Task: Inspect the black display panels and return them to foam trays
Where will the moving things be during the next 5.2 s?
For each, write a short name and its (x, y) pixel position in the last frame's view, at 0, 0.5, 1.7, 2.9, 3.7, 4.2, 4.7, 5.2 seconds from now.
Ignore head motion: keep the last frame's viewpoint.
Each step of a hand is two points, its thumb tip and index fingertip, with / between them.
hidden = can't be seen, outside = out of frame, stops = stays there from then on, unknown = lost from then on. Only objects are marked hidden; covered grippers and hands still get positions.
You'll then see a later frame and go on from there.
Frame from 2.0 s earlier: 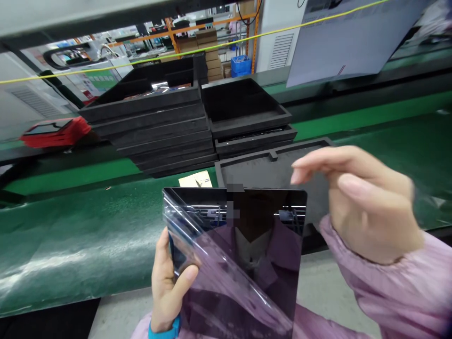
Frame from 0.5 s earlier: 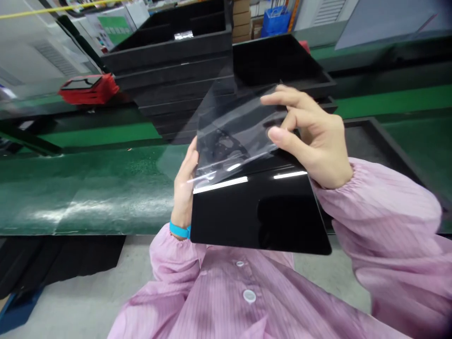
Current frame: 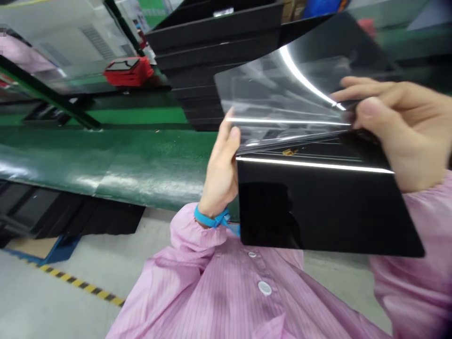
black display panel with clear film: (314, 174) (313, 180) (256, 215) (252, 203) (234, 210) (232, 200) (221, 194) (218, 188)
left hand: (236, 126)/(240, 104) (231, 132)/(237, 111) (212, 197)/(196, 181) (209, 194)/(198, 178) (194, 204)/(174, 184) (194, 186)/(187, 165) (189, 168)/(191, 148) (186, 167)/(186, 142)
right hand: (354, 107)/(358, 126) (343, 112)/(346, 135) unknown

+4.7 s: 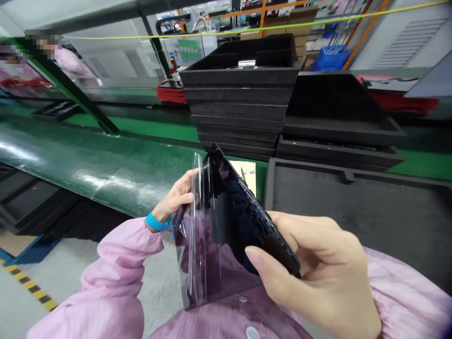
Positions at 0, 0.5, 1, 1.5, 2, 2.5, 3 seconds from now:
black display panel with clear film: (226, 231) (225, 224) (218, 214) (218, 211) (189, 204) (190, 227) (197, 235)
left hand: (197, 194)/(201, 171) (194, 192)/(199, 166) (179, 185)/(183, 156) (176, 185)/(180, 155) (165, 189)/(162, 169) (152, 212)/(148, 185) (155, 216)/(155, 188)
right hand: (248, 247)/(309, 272) (254, 246)/(306, 276) (278, 238)/(318, 275) (253, 235)/(299, 264) (247, 169)/(252, 179) (240, 186)/(243, 180) (238, 186)/(242, 180)

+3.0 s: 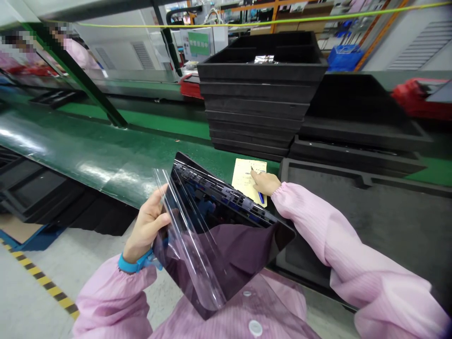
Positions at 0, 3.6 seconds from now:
black display panel with clear film: (215, 234) (288, 239)
left hand: (174, 212)/(172, 184) (241, 205)/(229, 178)
right hand: (249, 185)/(252, 179) (354, 227)/(426, 197)

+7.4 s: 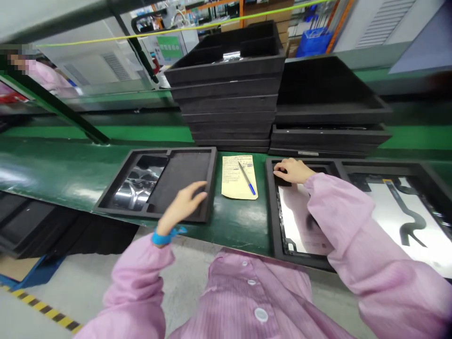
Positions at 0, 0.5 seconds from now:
black display panel with clear film: (304, 215) (362, 218)
left hand: (205, 190)/(205, 181) (286, 193)/(295, 183)
right hand: (272, 172)/(274, 170) (357, 324)/(324, 296)

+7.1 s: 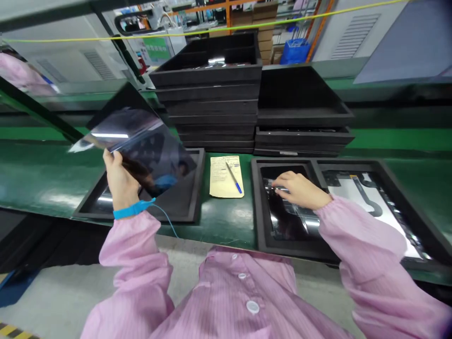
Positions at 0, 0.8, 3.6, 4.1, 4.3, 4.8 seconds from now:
black display panel with clear film: (140, 149) (170, 186) stops
black display panel with clear film: (291, 209) (302, 212) (314, 219) (314, 225) (313, 223) (285, 202)
left hand: (122, 152)/(115, 142) (216, 185)/(217, 167) (277, 213)/(245, 177) (274, 216)/(242, 163) (274, 228)/(240, 163) (232, 210)/(220, 169)
right hand: (278, 191)/(273, 191) (285, 197)/(288, 196) (416, 117)/(404, 100) (379, 181)/(386, 203) unknown

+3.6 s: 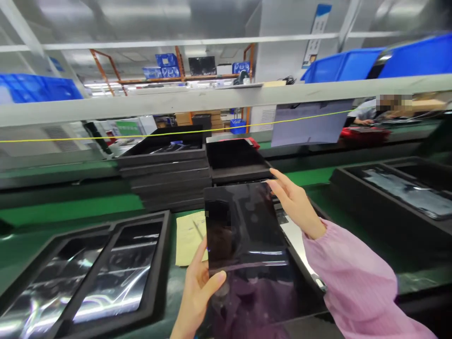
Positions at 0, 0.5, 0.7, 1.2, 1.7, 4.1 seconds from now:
black display panel with clear film: (251, 264) (246, 269) (235, 268) (219, 255) (211, 265) (245, 245)
left hand: (225, 267)/(203, 235) (212, 271)/(194, 224) (207, 283)/(190, 226) (185, 278)/(176, 233) (173, 260)/(169, 232) (209, 304)/(199, 217)
right hand: (274, 182)/(271, 172) (272, 222)/(282, 237) unknown

